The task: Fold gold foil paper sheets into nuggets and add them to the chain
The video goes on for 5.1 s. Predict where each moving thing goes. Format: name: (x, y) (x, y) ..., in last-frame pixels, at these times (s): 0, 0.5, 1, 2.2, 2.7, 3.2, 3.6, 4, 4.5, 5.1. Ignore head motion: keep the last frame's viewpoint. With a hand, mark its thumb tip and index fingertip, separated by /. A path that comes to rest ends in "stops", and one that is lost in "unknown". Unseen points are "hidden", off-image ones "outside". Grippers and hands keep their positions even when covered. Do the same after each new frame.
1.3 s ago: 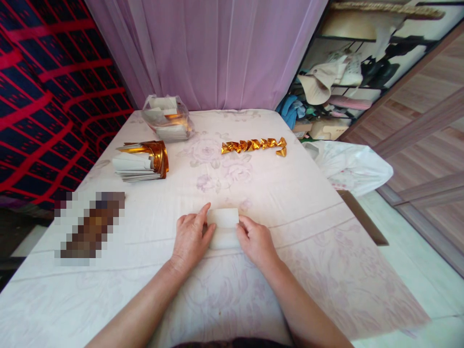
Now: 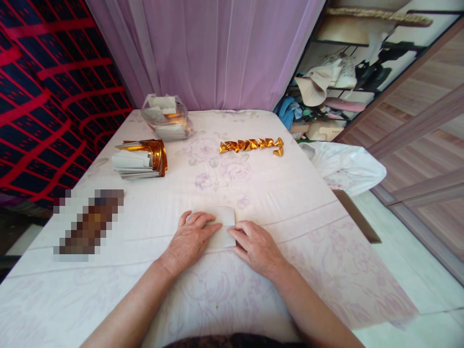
left hand: (206, 234)/(221, 226) (205, 246)/(217, 229) (211, 225)/(215, 215) (222, 248)/(223, 227) (225, 249)/(223, 229) (225, 249)/(223, 229) (224, 249)/(223, 228) (224, 248)/(224, 229) (222, 248)/(222, 231) (220, 249)/(221, 231)
right hand: (234, 242)/(228, 233) (235, 231)/(230, 233) (235, 222)/(235, 229) (235, 222)/(234, 225) (236, 221)/(235, 220) (236, 222)/(228, 220) (230, 224)/(229, 222) (229, 226)/(229, 222) (233, 226)/(229, 222) (226, 229)/(229, 223)

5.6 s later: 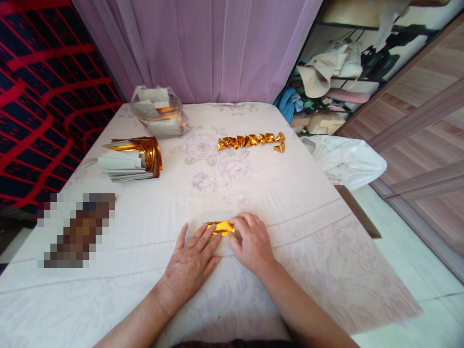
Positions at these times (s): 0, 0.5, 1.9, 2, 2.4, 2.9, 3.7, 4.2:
left hand: (219, 254)/(222, 236) (212, 256)/(215, 237) (207, 253)/(207, 239) (207, 253)/(207, 239) (206, 252)/(208, 239) (214, 254)/(216, 243) (214, 248)/(219, 241) (218, 242)/(216, 240)
right hand: (234, 232)/(230, 225) (236, 232)/(229, 225) (222, 258)/(217, 231) (225, 256)/(221, 231) (244, 250)/(236, 227) (228, 247)/(221, 227) (225, 243)/(220, 239) (225, 244)/(221, 241)

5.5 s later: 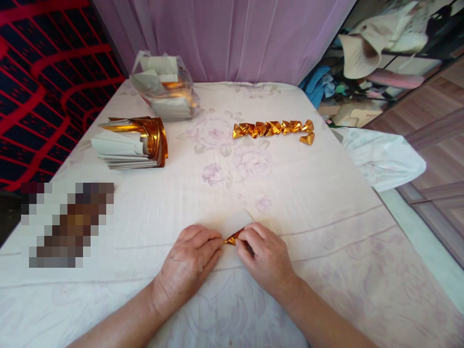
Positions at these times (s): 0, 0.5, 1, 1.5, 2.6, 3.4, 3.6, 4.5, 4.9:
left hand: (221, 249)/(226, 242) (216, 252)/(232, 242) (217, 252)/(231, 242) (217, 252)/(231, 242) (221, 251)/(232, 241) (227, 258)/(232, 245) (233, 264)/(238, 244) (233, 260)/(235, 245) (241, 268)/(246, 245)
right hand: (242, 237)/(239, 245) (242, 236)/(240, 244) (241, 235)/(240, 243) (241, 235)/(240, 243) (244, 240)/(240, 243) (249, 242)/(244, 247) (249, 242)/(244, 246) (249, 242)/(244, 244) (261, 235)/(249, 237)

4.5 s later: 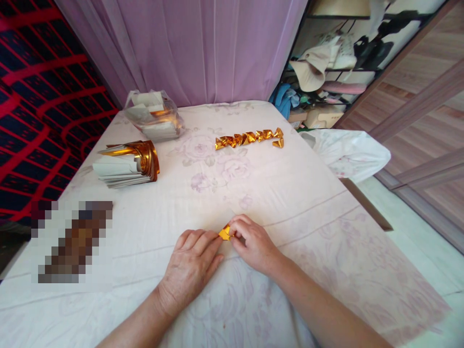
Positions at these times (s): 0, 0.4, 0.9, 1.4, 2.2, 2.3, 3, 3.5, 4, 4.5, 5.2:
gold foil paper sheet: (225, 232) (228, 230) (222, 231) (216, 231) (214, 230) stops
left hand: (222, 253)/(224, 241) (230, 261)/(233, 240) (218, 245)/(221, 236) (210, 238)/(216, 235) (212, 237)/(212, 237) (212, 237)/(211, 238) (209, 237)/(213, 233) (203, 242)/(217, 235) (204, 242)/(217, 235) (204, 241)/(217, 235) (207, 245)/(216, 236)
right hand: (237, 237)/(231, 239) (246, 229)/(235, 232) (237, 234)/(229, 231) (227, 239)/(222, 238) (225, 233)/(224, 237) (224, 234)/(224, 236) (224, 229)/(227, 233) (225, 227)/(227, 233) (224, 228)/(227, 233) (224, 228)/(225, 230) (227, 229)/(224, 230)

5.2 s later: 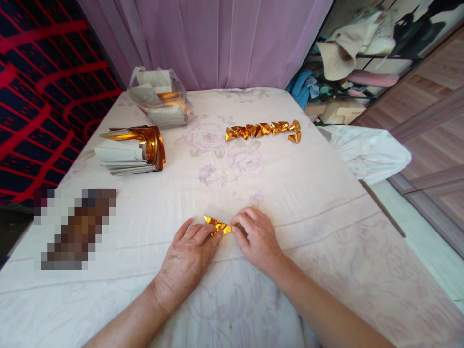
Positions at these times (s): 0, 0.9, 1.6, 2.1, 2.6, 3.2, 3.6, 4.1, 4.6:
left hand: (214, 241)/(223, 233) (212, 248)/(221, 240) (212, 245)/(220, 238) (211, 237)/(218, 227) (211, 238)/(216, 227) (219, 236)/(218, 231) (219, 240)/(218, 236) (215, 233)/(216, 234) (212, 229)/(212, 227)
right hand: (235, 226)/(232, 227) (237, 225)/(232, 227) (232, 229)/(221, 226) (229, 233)/(221, 227) (226, 235)/(223, 228) (229, 237)/(225, 231) (231, 231)/(227, 233) (230, 228)/(231, 232) (230, 221)/(233, 225)

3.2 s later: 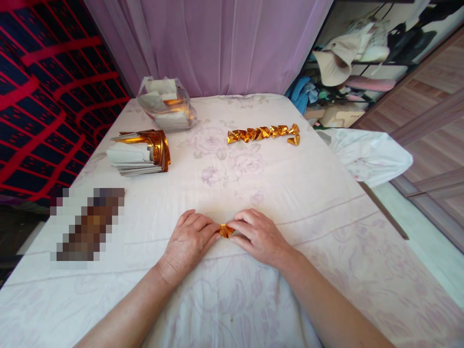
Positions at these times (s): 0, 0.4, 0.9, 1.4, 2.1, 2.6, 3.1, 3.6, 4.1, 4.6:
right hand: (231, 235)/(227, 229) (232, 229)/(229, 230) (232, 226)/(232, 230) (232, 219)/(234, 224) (234, 218)/(232, 222) (239, 221)/(232, 221) (237, 226)/(232, 227) (240, 233)/(235, 232) (238, 236)/(233, 233) (237, 231)/(234, 235)

